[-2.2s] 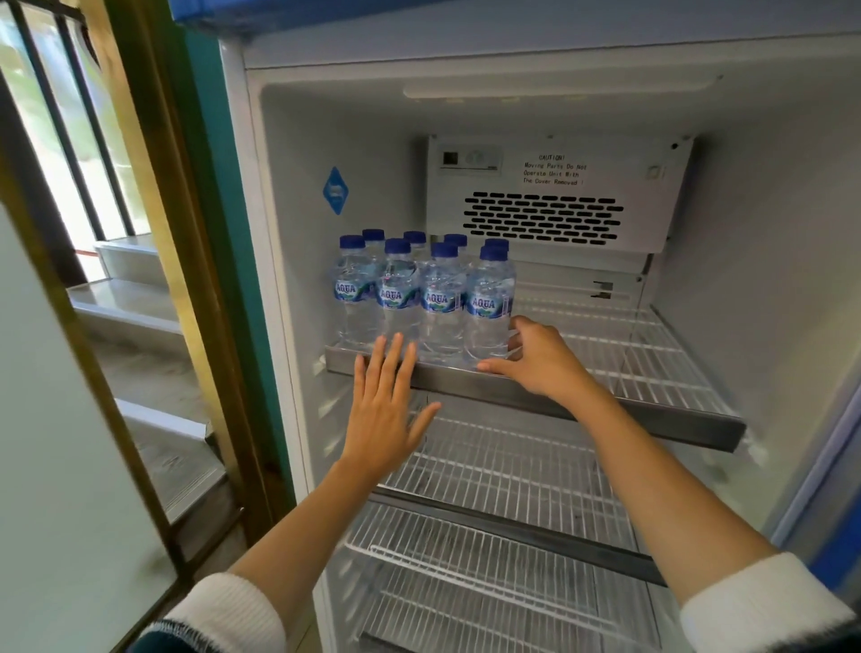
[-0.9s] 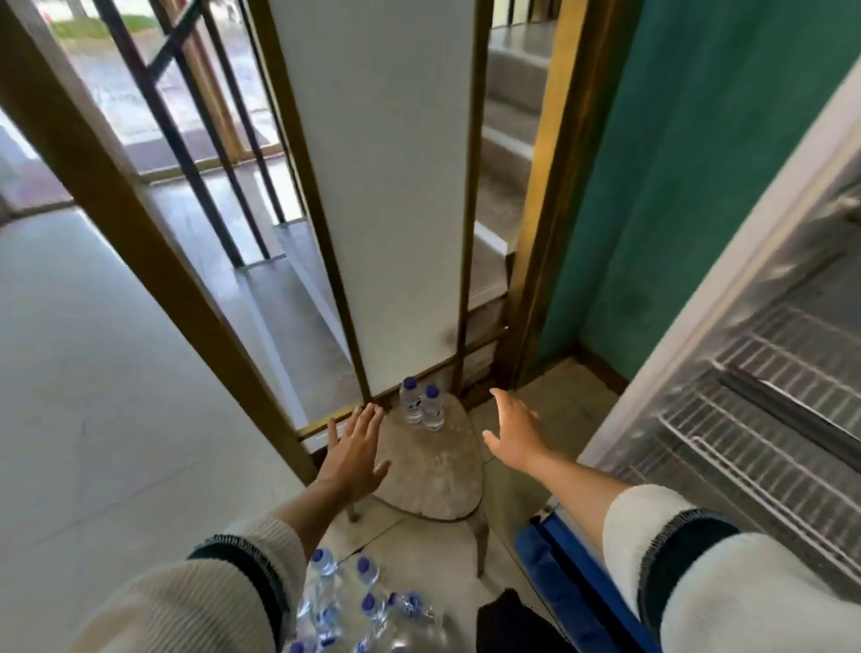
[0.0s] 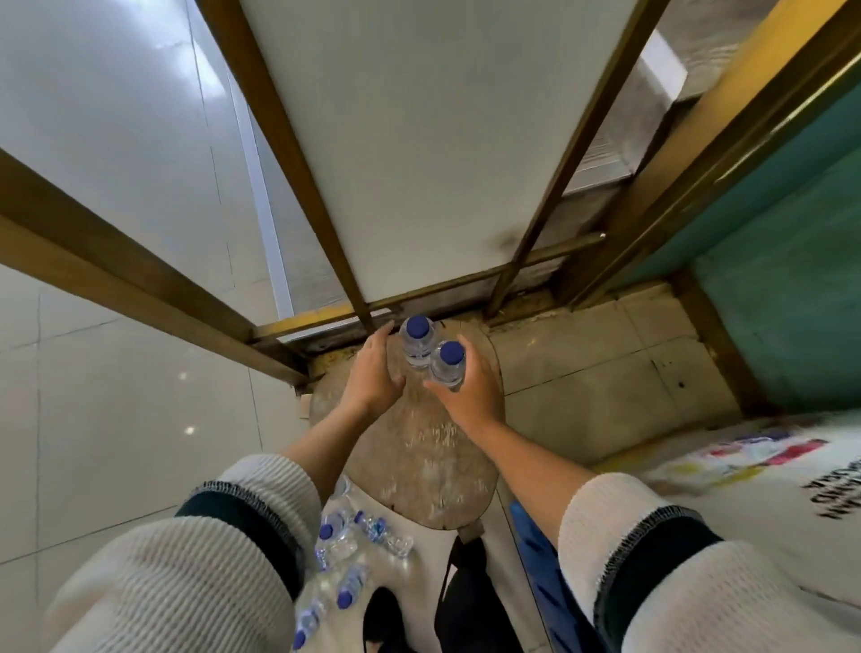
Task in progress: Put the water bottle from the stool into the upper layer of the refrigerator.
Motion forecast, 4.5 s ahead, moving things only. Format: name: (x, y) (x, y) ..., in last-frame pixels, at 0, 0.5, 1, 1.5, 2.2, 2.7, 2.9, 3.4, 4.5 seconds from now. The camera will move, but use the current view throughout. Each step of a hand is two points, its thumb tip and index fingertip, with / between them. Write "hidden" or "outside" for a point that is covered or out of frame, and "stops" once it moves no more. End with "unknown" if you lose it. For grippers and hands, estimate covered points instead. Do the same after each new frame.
small blue-capped water bottle: (418, 342) (416, 347) (451, 343) hidden hidden hidden hidden hidden hidden
small blue-capped water bottle: (448, 365) (487, 378) (571, 398) hidden hidden hidden hidden hidden hidden
left hand: (413, 371)/(391, 322) (439, 360)/(413, 326) (492, 371)/(446, 294) unknown
right hand: (425, 378)/(460, 339) (469, 385)/(491, 353) (574, 410)/(635, 367) unknown

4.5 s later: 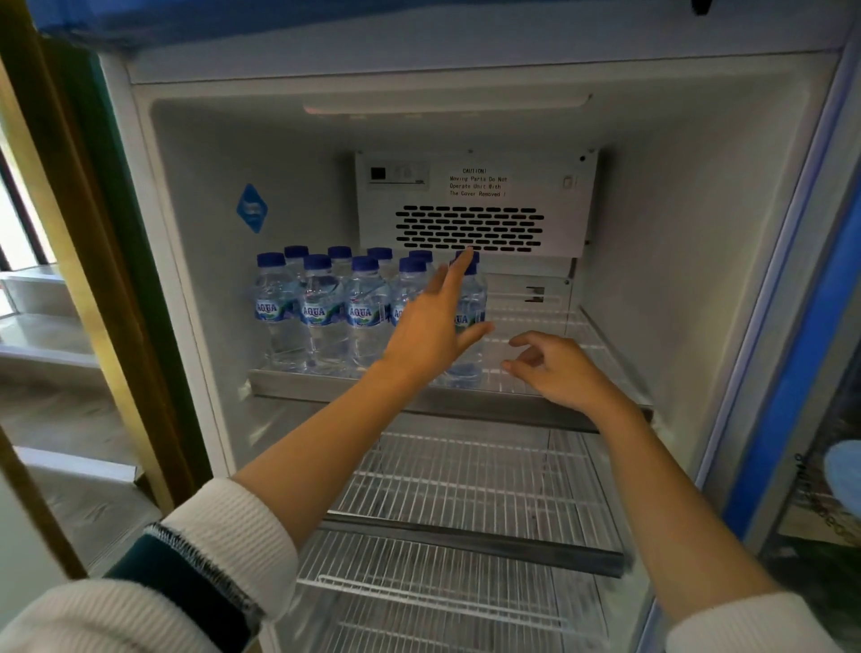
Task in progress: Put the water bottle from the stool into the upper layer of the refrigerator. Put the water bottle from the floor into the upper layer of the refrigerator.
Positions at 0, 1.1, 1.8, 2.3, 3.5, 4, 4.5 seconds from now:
left hand: (491, 322)/(466, 248) outside unknown
right hand: (501, 363)/(507, 345) outside outside unknown

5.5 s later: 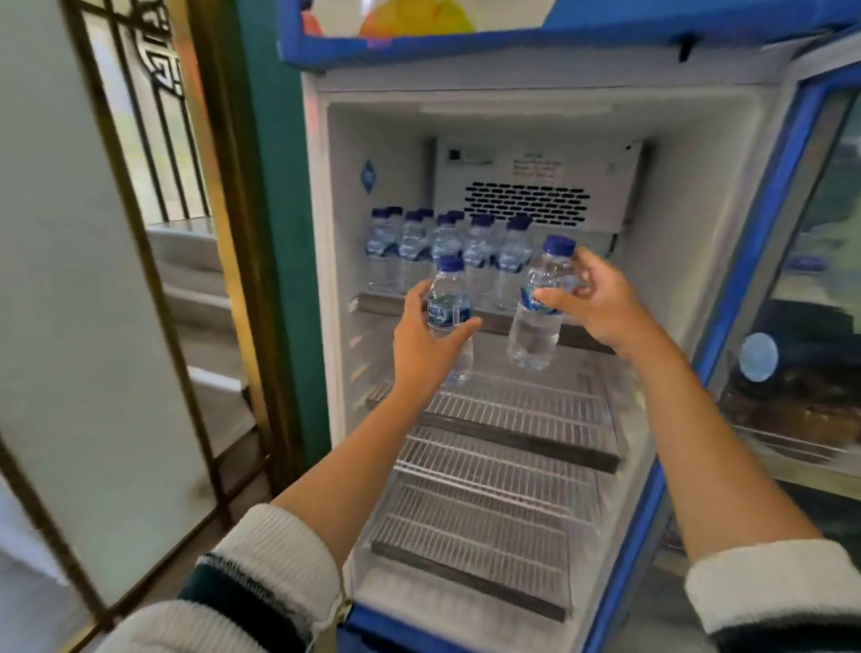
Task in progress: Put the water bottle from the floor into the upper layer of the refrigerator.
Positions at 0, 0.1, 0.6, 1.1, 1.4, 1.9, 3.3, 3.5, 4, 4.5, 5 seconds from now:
small blue-capped water bottle: (449, 318) (466, 299) (492, 259) (515, 249) (558, 248) (555, 257) (543, 267) stops
small blue-capped water bottle: (542, 303) (555, 276) (551, 260) (551, 252) hidden hidden (553, 225) stops
left hand: (483, 320)/(436, 285) (498, 303)/(449, 271) (517, 267)/(479, 230) (547, 255)/(498, 199) (588, 259)/(563, 193) (575, 277)/(563, 219) (485, 360)/(479, 300) (480, 364)/(471, 300) (387, 456)/(361, 396) (373, 390)/(354, 332) (393, 361)/(378, 305)
right hand: (535, 293)/(543, 253) (547, 267)/(557, 228) (541, 255)/(554, 228) (540, 259)/(553, 231) (574, 301)/(584, 274) (570, 314)/(582, 309) (529, 305)/(558, 290) (522, 312)/(568, 276) (440, 370)/(453, 346) (502, 240)/(529, 221) (510, 229)/(517, 236)

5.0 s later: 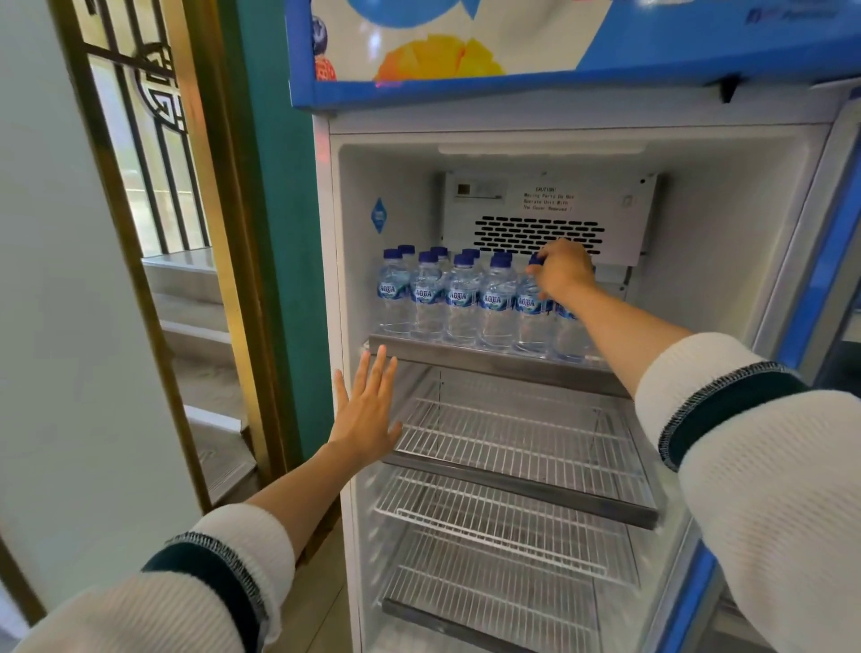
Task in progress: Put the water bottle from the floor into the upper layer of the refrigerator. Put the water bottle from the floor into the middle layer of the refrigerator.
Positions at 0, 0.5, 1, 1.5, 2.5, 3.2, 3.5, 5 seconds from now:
left hand: (410, 414)/(392, 353) (430, 405)/(414, 345) (438, 404)/(418, 341) (446, 421)/(426, 359) outside outside outside outside
right hand: (531, 270)/(538, 276) (533, 271)/(535, 265) (586, 265)/(603, 264) (554, 342)/(584, 328) outside/(209, 644) outside outside outside

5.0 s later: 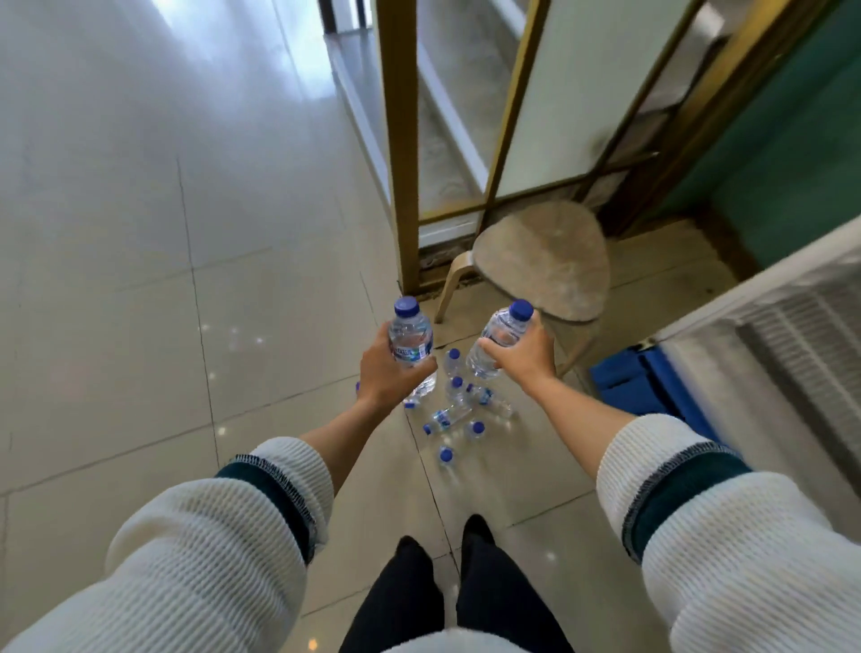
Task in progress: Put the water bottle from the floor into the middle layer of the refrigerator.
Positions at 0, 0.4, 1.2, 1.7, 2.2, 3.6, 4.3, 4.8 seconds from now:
small blue-capped water bottle: (413, 346) (545, 232) outside outside outside outside outside outside
small blue-capped water bottle: (499, 339) (700, 251) outside outside outside outside outside outside
left hand: (440, 361)/(414, 328) (587, 245)/(541, 201) outside outside outside outside outside outside
right hand: (479, 341)/(509, 317) (650, 250)/(715, 218) outside outside outside outside outside outside

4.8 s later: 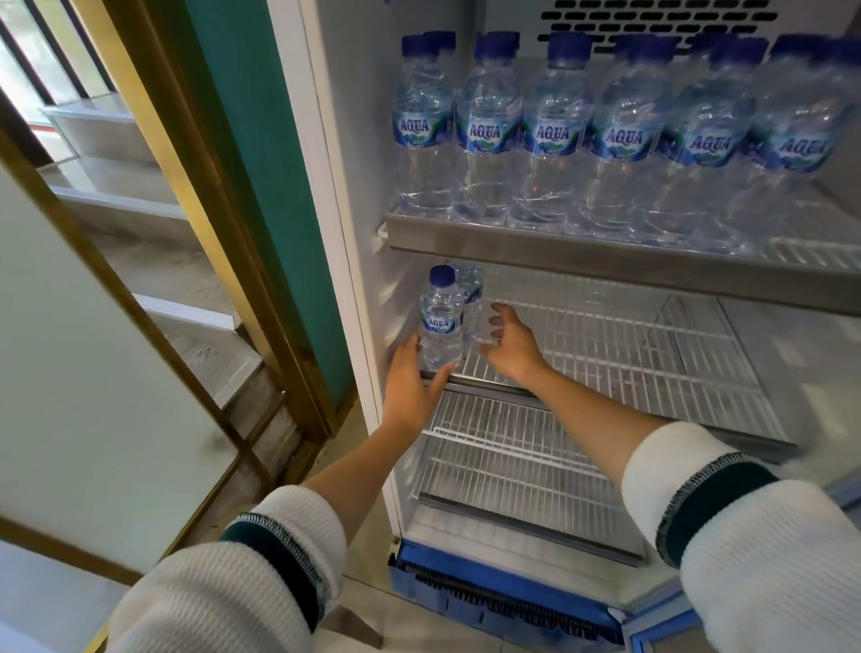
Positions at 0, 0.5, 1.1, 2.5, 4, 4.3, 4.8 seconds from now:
small blue-capped water bottle: hidden hidden hidden outside outside outside (427, 455)
small blue-capped water bottle: hidden hidden hidden outside outside outside (538, 419)
left hand: (453, 361)/(424, 329) (435, 428)/(412, 386) outside outside outside outside (461, 466)/(420, 426)
right hand: (475, 347)/(493, 306) (485, 400)/(490, 363) outside/(388, 626) outside outside outside (508, 435)/(546, 388)

